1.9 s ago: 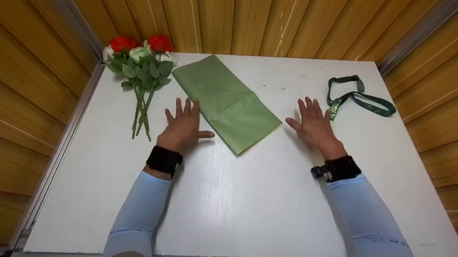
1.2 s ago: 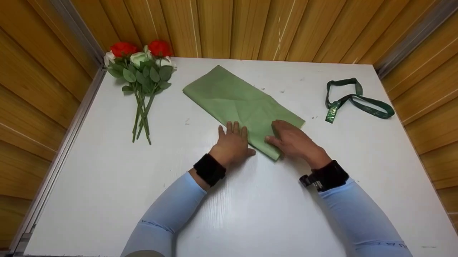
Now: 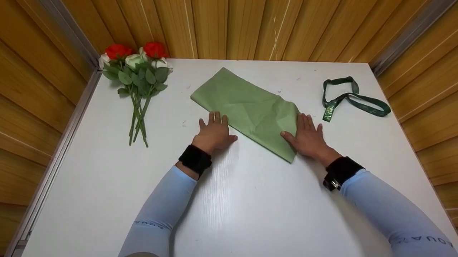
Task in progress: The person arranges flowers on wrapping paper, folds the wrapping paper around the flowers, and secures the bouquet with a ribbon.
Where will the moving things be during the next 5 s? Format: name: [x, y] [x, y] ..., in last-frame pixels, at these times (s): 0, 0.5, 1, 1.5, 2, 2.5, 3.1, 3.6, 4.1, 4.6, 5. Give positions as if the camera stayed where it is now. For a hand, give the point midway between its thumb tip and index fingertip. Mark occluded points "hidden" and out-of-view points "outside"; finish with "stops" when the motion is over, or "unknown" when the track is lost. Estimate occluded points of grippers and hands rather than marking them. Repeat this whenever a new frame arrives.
green and yellow wrapping paper: [250, 114] [251, 114] [253, 110] [236, 117] [237, 123] [239, 125] [244, 123] stops
right hand: [296, 124] [293, 121] [278, 114] [233, 157] [254, 149] [281, 137] [284, 130] [282, 135] [280, 130] [271, 128] [266, 135]

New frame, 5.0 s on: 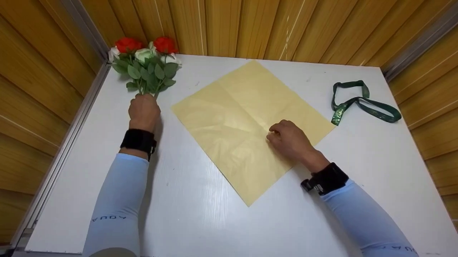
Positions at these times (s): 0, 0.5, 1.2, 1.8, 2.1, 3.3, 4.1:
red rose: [153, 81] [154, 80] [155, 65] [202, 77] [227, 84] [267, 89] [262, 94]
left hand: [153, 106] [155, 105] [157, 94] [214, 103] [239, 113] [233, 130] [236, 135]
right hand: [274, 136] [274, 138] [276, 138] [265, 128] [251, 126] [267, 124] [265, 125]

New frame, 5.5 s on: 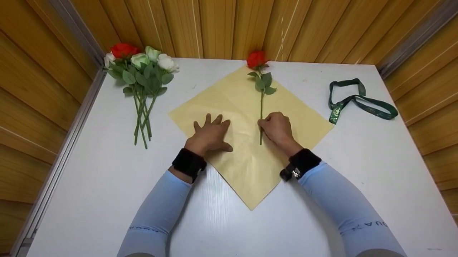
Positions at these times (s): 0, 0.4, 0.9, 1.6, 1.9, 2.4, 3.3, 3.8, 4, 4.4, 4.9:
red rose: [135, 93] [135, 93] [135, 93] [135, 93] [135, 93] [131, 85] [240, 86] [257, 97] [254, 98] [248, 95] [245, 97]
right hand: [265, 127] [264, 127] [267, 124] [269, 130] [268, 131] [269, 132] [254, 126] [254, 122] [253, 121] [264, 120] [277, 128]

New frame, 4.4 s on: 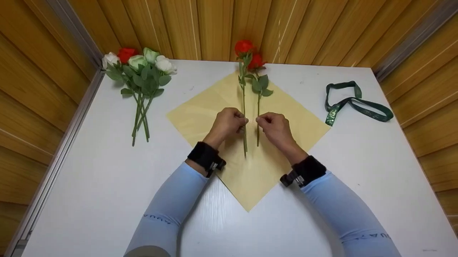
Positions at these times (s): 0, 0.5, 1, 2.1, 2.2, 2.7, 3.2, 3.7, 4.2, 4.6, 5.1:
pale green rose: [142, 96] [142, 96] [142, 96] [142, 96] [142, 96] [142, 96] [142, 96] [144, 96] [139, 87] [171, 73] [223, 87]
left hand: [250, 124] [250, 125] [251, 124] [246, 118] [242, 117] [184, 107] [139, 123] [149, 119] [153, 110] [188, 106] [232, 114]
right hand: [261, 122] [273, 129] [268, 130] [267, 129] [267, 128] [268, 131] [264, 134] [264, 136] [264, 136] [263, 133] [260, 128]

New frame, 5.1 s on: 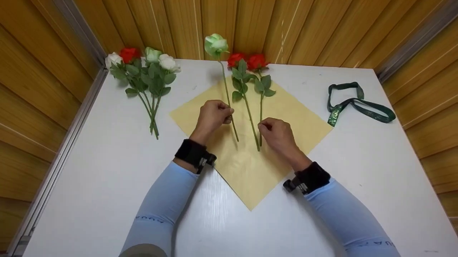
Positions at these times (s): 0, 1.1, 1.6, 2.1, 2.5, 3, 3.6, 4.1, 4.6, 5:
pale green rose: [226, 87] [236, 98] [239, 99] stops
white rose: [137, 90] [137, 90] [137, 90] [137, 90] [137, 90] [137, 90] [137, 90] [137, 90] [130, 84] [124, 54]
left hand: [235, 114] [244, 118] [243, 117] [245, 117] [244, 116] [213, 109] [148, 111] [150, 115] [149, 111] [141, 96]
right hand: [263, 128] [270, 129] [269, 129] [269, 129] [270, 129] [273, 125] [273, 130] stops

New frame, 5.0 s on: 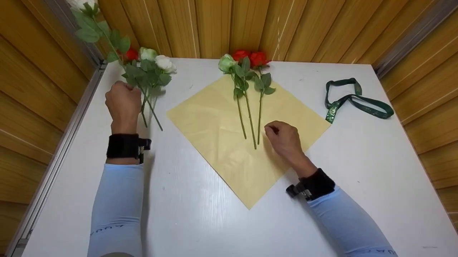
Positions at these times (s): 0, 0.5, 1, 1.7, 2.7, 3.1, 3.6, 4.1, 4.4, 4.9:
white rose: [117, 55] [144, 69] [208, 80] [226, 92] [232, 95] stops
left hand: [136, 97] [162, 92] [218, 104] [235, 114] [243, 120] [243, 118] [242, 119] [213, 113] [179, 109] [156, 118]

